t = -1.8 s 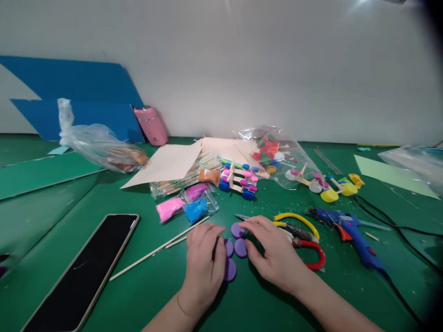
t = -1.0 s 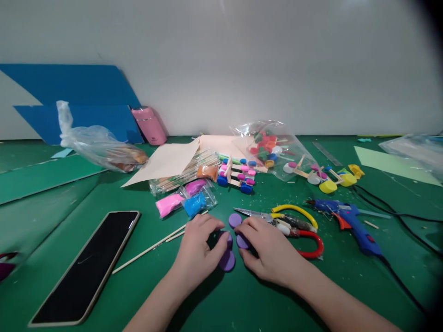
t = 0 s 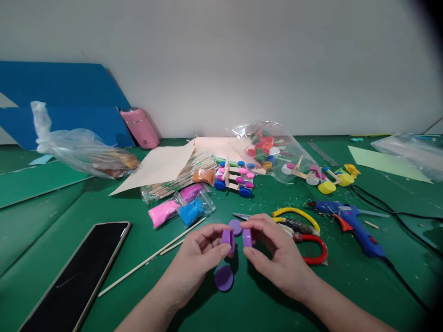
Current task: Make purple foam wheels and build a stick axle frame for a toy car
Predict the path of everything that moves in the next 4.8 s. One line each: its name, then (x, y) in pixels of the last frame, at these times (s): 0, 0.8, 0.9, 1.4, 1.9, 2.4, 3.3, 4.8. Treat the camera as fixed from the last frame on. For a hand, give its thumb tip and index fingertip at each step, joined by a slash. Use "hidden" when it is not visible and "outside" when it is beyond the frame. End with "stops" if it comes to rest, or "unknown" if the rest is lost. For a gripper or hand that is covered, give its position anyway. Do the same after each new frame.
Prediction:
purple round cap: (247, 240) (237, 245) (237, 244) (236, 247) (236, 243) (236, 243) (245, 256) (244, 258)
blue hot glue gun: (347, 219) (347, 219) (347, 219) (347, 219) (347, 219) (347, 219) (347, 219) (298, 210)
left hand: (232, 245)/(234, 231) (236, 255)/(238, 233) (237, 257)/(238, 233) (238, 260)/(241, 237) (235, 244)/(242, 230) (232, 243)/(243, 228) (229, 240)/(232, 229) (233, 248)/(236, 233)
right hand: (246, 252)/(240, 229) (241, 261)/(234, 234) (241, 261)/(234, 235) (238, 264)/(232, 237) (234, 258)/(230, 230) (233, 259)/(229, 230) (248, 264)/(238, 248) (297, 226)/(288, 229)

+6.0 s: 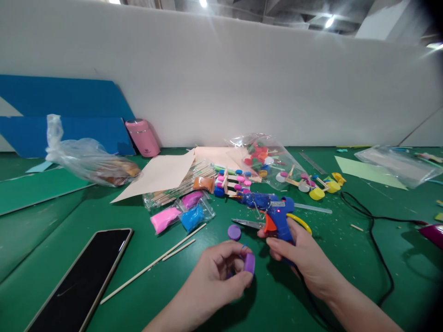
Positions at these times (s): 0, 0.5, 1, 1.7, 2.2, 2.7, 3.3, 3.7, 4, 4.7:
purple round cap: (249, 264) (260, 283) (251, 276) (223, 241) stops
blue hot glue gun: (276, 212) (308, 223) (394, 225) (262, 226) (243, 231) (234, 234) (234, 241) (238, 245) stops
left hand: (256, 275)/(255, 256) (266, 298)/(264, 274) (258, 284)/(255, 264) (228, 244)/(229, 235) (256, 260)/(254, 252) (251, 242)/(250, 235) (261, 253)/(253, 273) (260, 256)/(256, 279) (263, 259)/(256, 277) (257, 260)/(251, 274)
right hand: (265, 237)/(266, 227) (301, 269)/(301, 251) (377, 240)/(371, 232) (269, 240)/(263, 215) (257, 244)/(256, 229) (251, 251)/(245, 230) (245, 229)/(238, 224) (260, 212)/(253, 208) (253, 222)/(248, 220) (261, 216)/(255, 208)

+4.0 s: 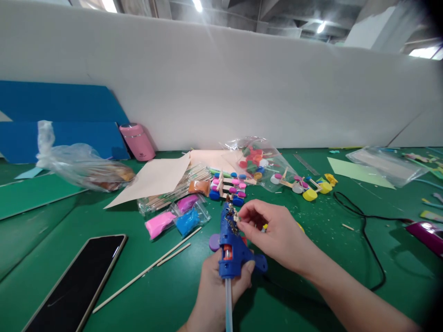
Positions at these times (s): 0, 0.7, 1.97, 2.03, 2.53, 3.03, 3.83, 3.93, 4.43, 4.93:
blue hot glue gun: (233, 250) (233, 251) (236, 256) (236, 257) (234, 255) (236, 258) stops
left hand: (256, 262)/(248, 280) (250, 262)/(245, 277) (257, 270)/(253, 263) (257, 270)/(254, 263) (256, 267)/(252, 263) (258, 272)/(256, 267) (252, 270)/(249, 275) (251, 270)/(250, 272) (254, 273)/(256, 265) (253, 274)/(253, 273)
right hand: (245, 225)/(240, 224) (254, 220)/(248, 211) (247, 224)/(244, 228) (247, 224)/(245, 229) (281, 251)/(287, 261) unknown

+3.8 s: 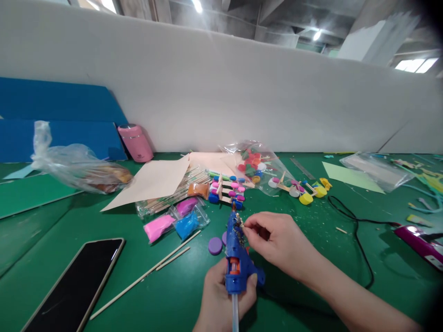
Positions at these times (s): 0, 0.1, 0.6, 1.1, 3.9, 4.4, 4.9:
short wooden stick piece: (242, 224) (242, 224) (242, 224) (243, 223) hidden (341, 235) (334, 230)
left hand: (253, 274)/(250, 279) (252, 274)/(251, 275) (255, 276)/(256, 269) (254, 277)/(254, 276) (257, 273)/(257, 267) stops

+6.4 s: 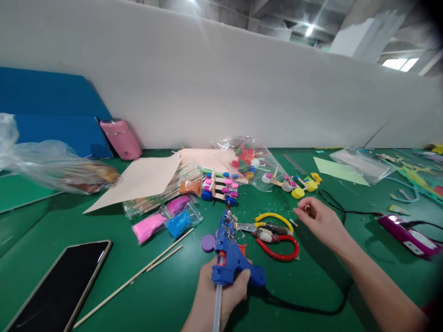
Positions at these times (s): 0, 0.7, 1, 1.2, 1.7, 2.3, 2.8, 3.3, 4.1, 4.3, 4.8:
short wooden stick piece: (293, 222) (293, 222) (282, 224) (273, 225) (241, 230) (238, 229) (241, 224) (242, 234) (242, 233) (242, 229) (244, 225)
left hand: (252, 268)/(250, 263) (252, 267)/(250, 266) (253, 268)/(250, 265) (252, 268)/(249, 265) (251, 269)/(245, 274) (247, 274)/(240, 276) (247, 274)/(245, 268) (250, 272)/(249, 265) (251, 273)/(253, 268) stops
right hand: (296, 210)/(299, 213) (297, 218)/(297, 221) (292, 222)/(296, 225) (293, 222)/(296, 224) (251, 236)/(247, 239) (247, 238)/(240, 241) (250, 229)/(245, 234) (254, 242)/(248, 247) (253, 241)/(248, 246) (253, 236)/(248, 240) (254, 234)/(249, 236)

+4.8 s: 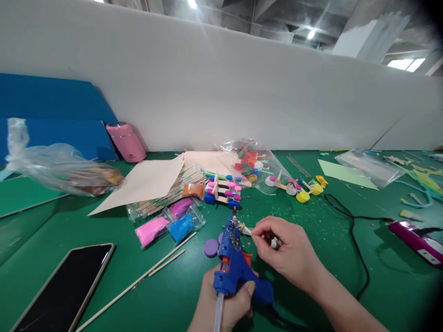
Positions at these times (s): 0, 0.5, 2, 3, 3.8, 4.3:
left hand: (256, 282)/(256, 276) (253, 288)/(257, 279) (252, 290)/(255, 284) (255, 292)/(255, 289) (251, 292)/(255, 284) (253, 292)/(256, 279)
right hand: (258, 239)/(252, 241) (257, 236)/(250, 239) (253, 234)/(245, 239) (254, 239)/(247, 246) (257, 239)/(249, 246) (265, 232)/(258, 237)

